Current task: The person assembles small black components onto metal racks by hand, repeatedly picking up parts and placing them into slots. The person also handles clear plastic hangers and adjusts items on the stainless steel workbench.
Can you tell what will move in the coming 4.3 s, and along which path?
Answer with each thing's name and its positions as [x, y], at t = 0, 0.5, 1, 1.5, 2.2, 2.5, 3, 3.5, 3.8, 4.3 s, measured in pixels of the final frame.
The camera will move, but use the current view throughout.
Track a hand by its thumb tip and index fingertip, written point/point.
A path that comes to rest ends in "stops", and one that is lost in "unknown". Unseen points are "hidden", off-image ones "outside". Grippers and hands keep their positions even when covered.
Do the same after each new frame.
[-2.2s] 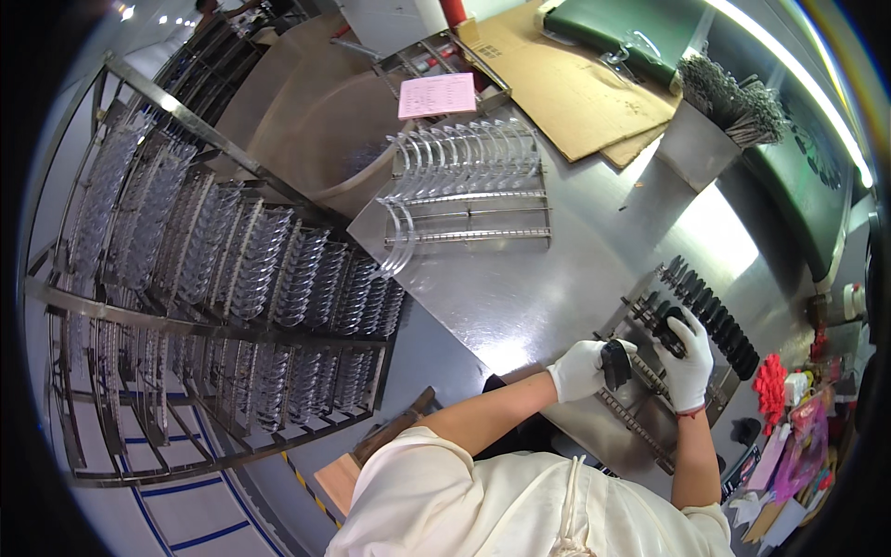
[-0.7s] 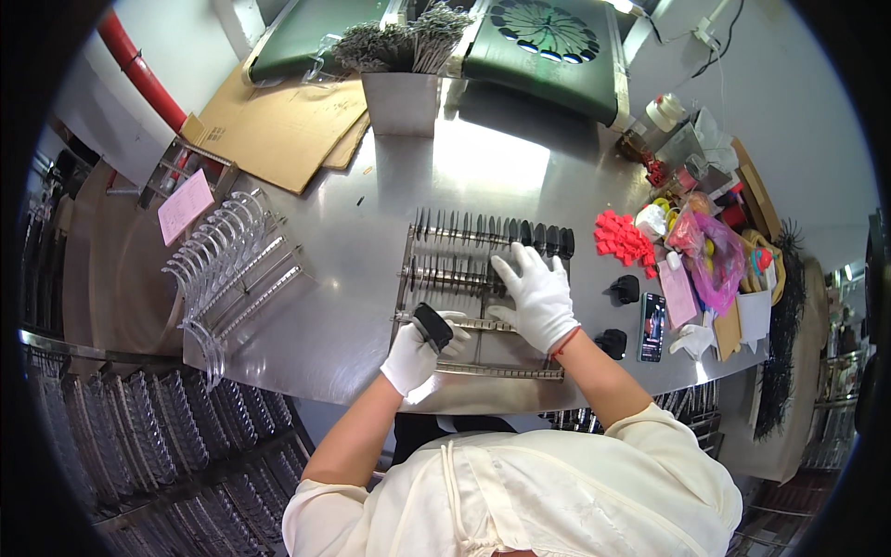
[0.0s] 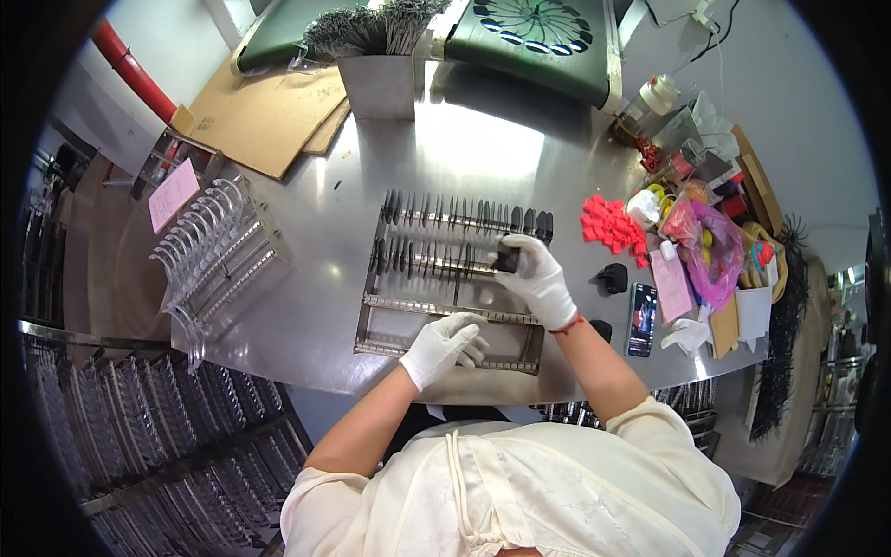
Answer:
stack of black lenses: [507, 259] [497, 269] [485, 270] [492, 270] [494, 271] [494, 270] [513, 262] [514, 256] [506, 267] [503, 264]
left hand: [477, 327]/[486, 323] [476, 328]/[484, 321] [478, 328]/[485, 323] [478, 330]/[485, 324] [476, 288]/[484, 254] [464, 292]/[468, 259] [481, 291]/[505, 254] [482, 290]/[499, 251] [488, 267]/[497, 235] [443, 268]/[447, 255]
right hand: [498, 278]/[504, 240] [488, 285]/[486, 263] [477, 285]/[474, 266] [487, 290]/[483, 267] [491, 294]/[482, 269] [491, 291]/[487, 264] [496, 279]/[505, 243] [514, 285]/[516, 259] [501, 287]/[499, 264] [500, 289]/[496, 272]

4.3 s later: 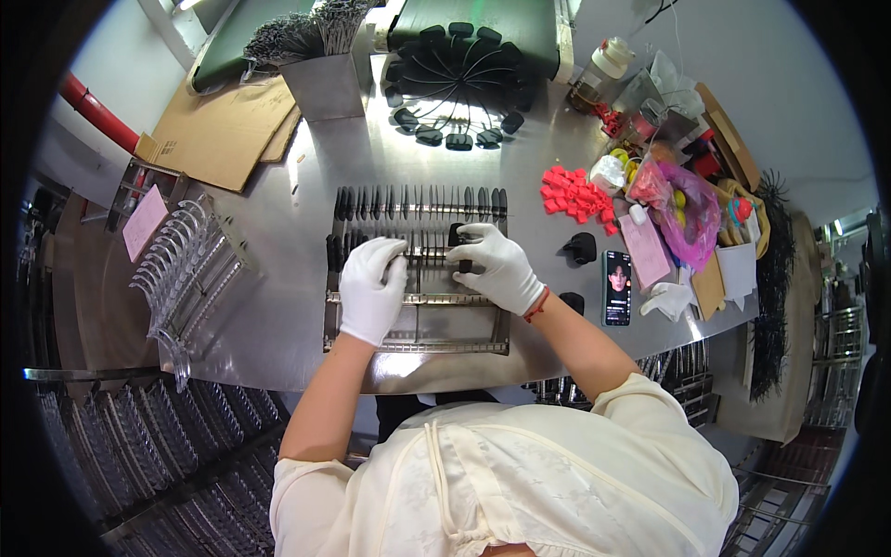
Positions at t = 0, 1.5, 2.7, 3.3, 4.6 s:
metal slotted rack with black lenses: [418, 272] [419, 271] [394, 326] [409, 299] [406, 287]
left hand: [399, 258]/[401, 245] [428, 350]/[417, 336] [402, 413]/[392, 396] [335, 298]/[321, 267] [190, 20]/[183, 22]
right hand: [461, 272]/[454, 255] [456, 267]/[459, 224] [528, 201]/[527, 200] [424, 396]/[442, 380] [396, 372]/[422, 367]

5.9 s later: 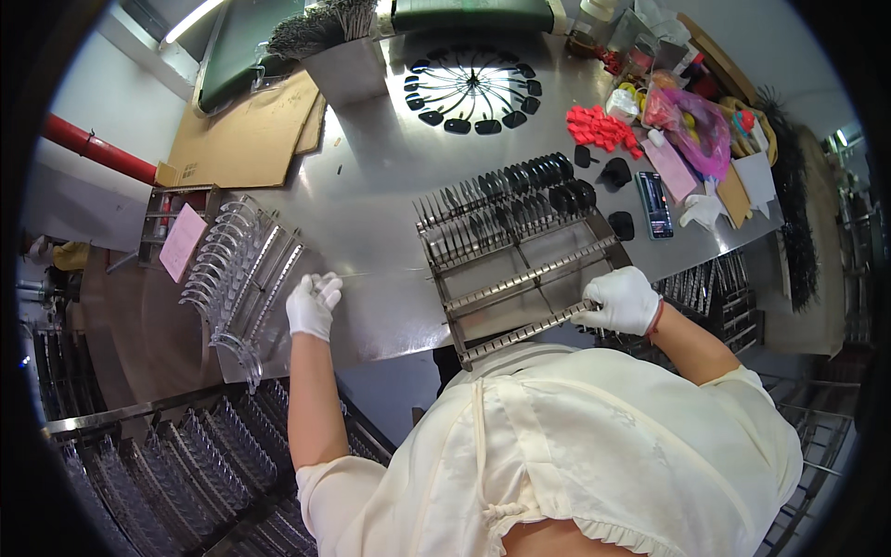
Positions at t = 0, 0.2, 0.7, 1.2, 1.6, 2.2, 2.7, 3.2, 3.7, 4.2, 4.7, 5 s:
metal slotted rack with black lenses: [523, 259] [519, 255] [513, 260] [506, 259] [498, 253] [466, 230] [457, 233] [473, 222] stops
stack of black lenses: [621, 226] [621, 226] [621, 226] [621, 226] [621, 226] [621, 226] [615, 223] [610, 221] [477, 307] [449, 289] [403, 293] [348, 298]
small bunch of black lenses: hidden hidden hidden hidden hidden hidden hidden hidden hidden hidden [458, 249] [419, 246]
thin metal rod: [334, 278] [363, 282] [357, 271] [364, 263] [379, 252] hidden hidden hidden hidden hidden hidden hidden
left hand: [301, 270]/[314, 270] [330, 287]/[345, 286] [360, 255]/[376, 265] [337, 259]/[354, 261] [356, 239]/[366, 248] [363, 217]/[368, 228] [379, 235]/[368, 236] [402, 238]/[397, 224] [475, 328]/[483, 325] [471, 313]/[473, 311] [419, 293]/[434, 281] [364, 283]/[378, 280]
right hand: [576, 321]/[599, 310] [575, 314]/[599, 302] [562, 313]/[587, 300] [551, 315]/[576, 303] [538, 318]/[566, 309] [537, 174]/[540, 179] [589, 209]/[602, 186] [597, 231]/[597, 218] [463, 325]/[454, 304] [467, 313]/[445, 267] [452, 282]/[438, 236] [415, 266]/[405, 231]

